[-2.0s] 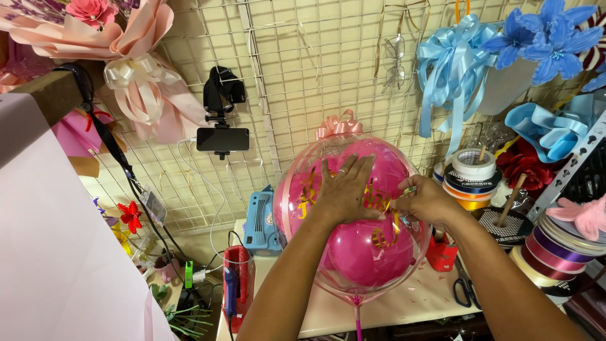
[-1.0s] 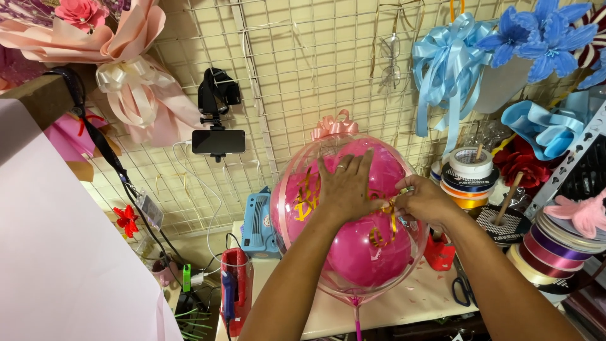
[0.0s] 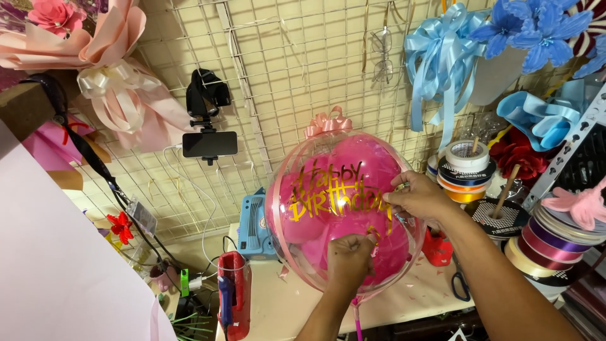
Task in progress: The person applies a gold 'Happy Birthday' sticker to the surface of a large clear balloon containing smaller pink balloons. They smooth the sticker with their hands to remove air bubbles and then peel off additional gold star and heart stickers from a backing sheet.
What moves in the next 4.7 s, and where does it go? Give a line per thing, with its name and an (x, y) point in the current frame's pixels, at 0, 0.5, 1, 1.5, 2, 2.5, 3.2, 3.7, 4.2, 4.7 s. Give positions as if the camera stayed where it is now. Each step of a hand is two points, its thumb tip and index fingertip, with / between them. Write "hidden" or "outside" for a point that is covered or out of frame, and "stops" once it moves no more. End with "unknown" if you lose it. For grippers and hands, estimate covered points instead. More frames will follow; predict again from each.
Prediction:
left hand: (373, 235)/(371, 261) (376, 240)/(371, 265) (382, 238)/(376, 266) (379, 244)/(382, 266) (372, 243)/(381, 247) (378, 246)/(385, 247) (373, 242)/(382, 262) (391, 260)/(386, 239) (391, 272)/(377, 250) (386, 271)/(374, 249)
right hand: (384, 196)/(389, 189) (383, 197)/(387, 191) (388, 191)/(390, 189) (391, 190)/(395, 188) (391, 218)/(390, 229) (393, 231)/(388, 235) (392, 232)/(388, 233) (397, 230)/(393, 231) (395, 228)/(390, 245) (404, 208)/(412, 201)

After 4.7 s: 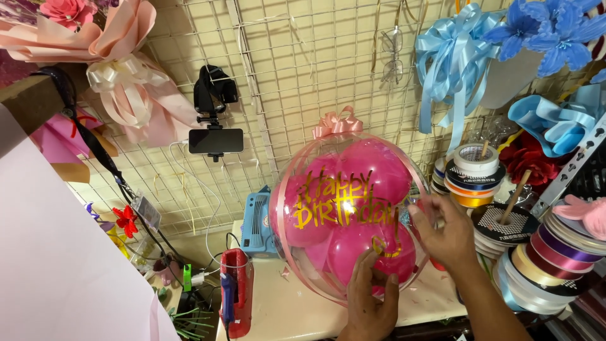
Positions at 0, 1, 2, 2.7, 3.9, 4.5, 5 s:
left hand: (391, 275)/(379, 252) (384, 269)/(375, 254) (380, 261)/(380, 254) (373, 265)/(375, 253) (367, 251)/(373, 238) (367, 248)/(369, 236) (370, 250)/(365, 233)
right hand: (412, 211)/(420, 204) (387, 220)/(391, 178) (385, 240)/(398, 200) (383, 253)/(399, 212) (368, 249)/(380, 192) (384, 238)/(381, 238) (383, 241)/(380, 240)

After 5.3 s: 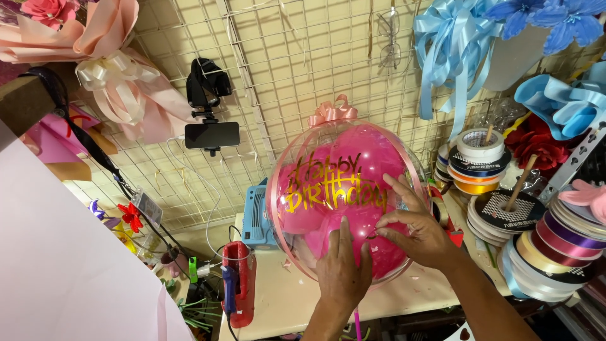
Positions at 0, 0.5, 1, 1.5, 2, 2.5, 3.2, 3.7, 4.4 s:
gold Happy Birthday sticker: (335, 185) (336, 186) (337, 184) (336, 185) (336, 184) (337, 183) (337, 182) (338, 184) (350, 186)
left hand: (367, 242)/(345, 218) (376, 237)/(330, 191) (369, 228)/(329, 190) (365, 221)/(355, 220) (362, 218)/(354, 216) (366, 213)/(349, 200) (370, 204)/(335, 176) (385, 216)/(371, 181) (399, 235)/(394, 202)
right hand: (381, 231)/(375, 231) (378, 232)/(370, 225) (377, 230)/(367, 217) (375, 234)/(367, 212) (369, 232)/(382, 184) (367, 231)/(383, 184) (364, 237)/(382, 185) (389, 237)/(392, 194) (354, 333)/(356, 320)

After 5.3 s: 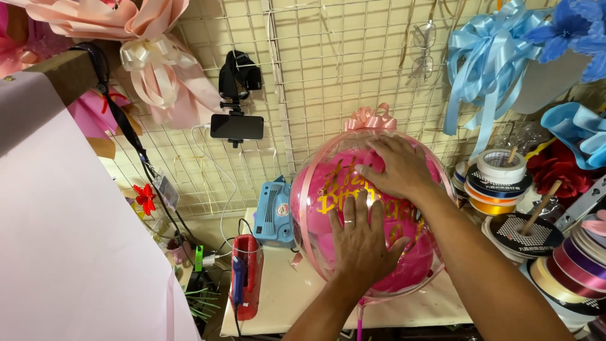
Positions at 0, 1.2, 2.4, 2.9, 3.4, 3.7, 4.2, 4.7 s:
left hand: (408, 239)/(376, 201) (354, 212)/(334, 187) (364, 216)/(337, 178) (370, 221)/(336, 176) (362, 219)/(325, 174) (364, 227)/(326, 173) (367, 227)/(323, 171) (361, 197)/(316, 156)

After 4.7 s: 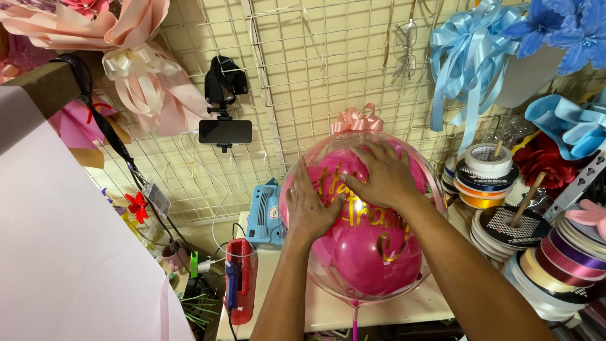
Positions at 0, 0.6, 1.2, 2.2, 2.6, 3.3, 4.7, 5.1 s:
clear balloon with pink balloons inside: (364, 217) (365, 216) (365, 217) (365, 217) (363, 217) (363, 218) hidden (353, 242)
gold Happy Birthday sticker: (358, 202) (359, 202) (360, 202) (359, 203) (357, 202) (357, 204) hidden (352, 252)
left hand: (347, 197)/(301, 157) (347, 200)/(303, 153) (346, 196)/(303, 151) (365, 232)/(306, 183) (299, 242)/(276, 235) (366, 315)/(352, 309) unknown
right hand: (341, 177)/(351, 149) (342, 177)/(352, 150) (343, 178)/(354, 150) (342, 177)/(351, 149) (349, 169)/(354, 143) (351, 184)/(354, 150) outside/(402, 283) (361, 282)/(372, 217)

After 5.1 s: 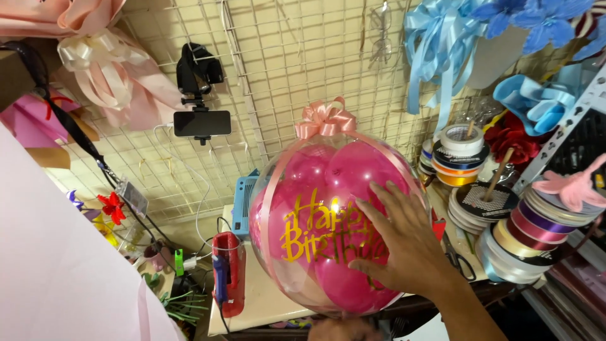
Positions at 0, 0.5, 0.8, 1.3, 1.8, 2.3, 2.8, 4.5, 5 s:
gold Happy Birthday sticker: (339, 235) (337, 227) (338, 227) (341, 231) (343, 232) (348, 231) (357, 226) (343, 230) (343, 230)
left hand: (377, 338)/(377, 335) (294, 256)/(294, 248) (308, 226)/(306, 202) (346, 214)/(319, 175) (333, 210)/(320, 172) (259, 196)/(254, 181) (256, 243)/(251, 230) (260, 279)/(272, 274) (439, 309)/(453, 305)
right hand: (350, 264)/(357, 199) (445, 261)/(451, 227) (416, 250)/(425, 212) (351, 212)/(356, 172) (364, 200)/(355, 172) (435, 181)/(423, 158) (445, 209)/(427, 209) unknown

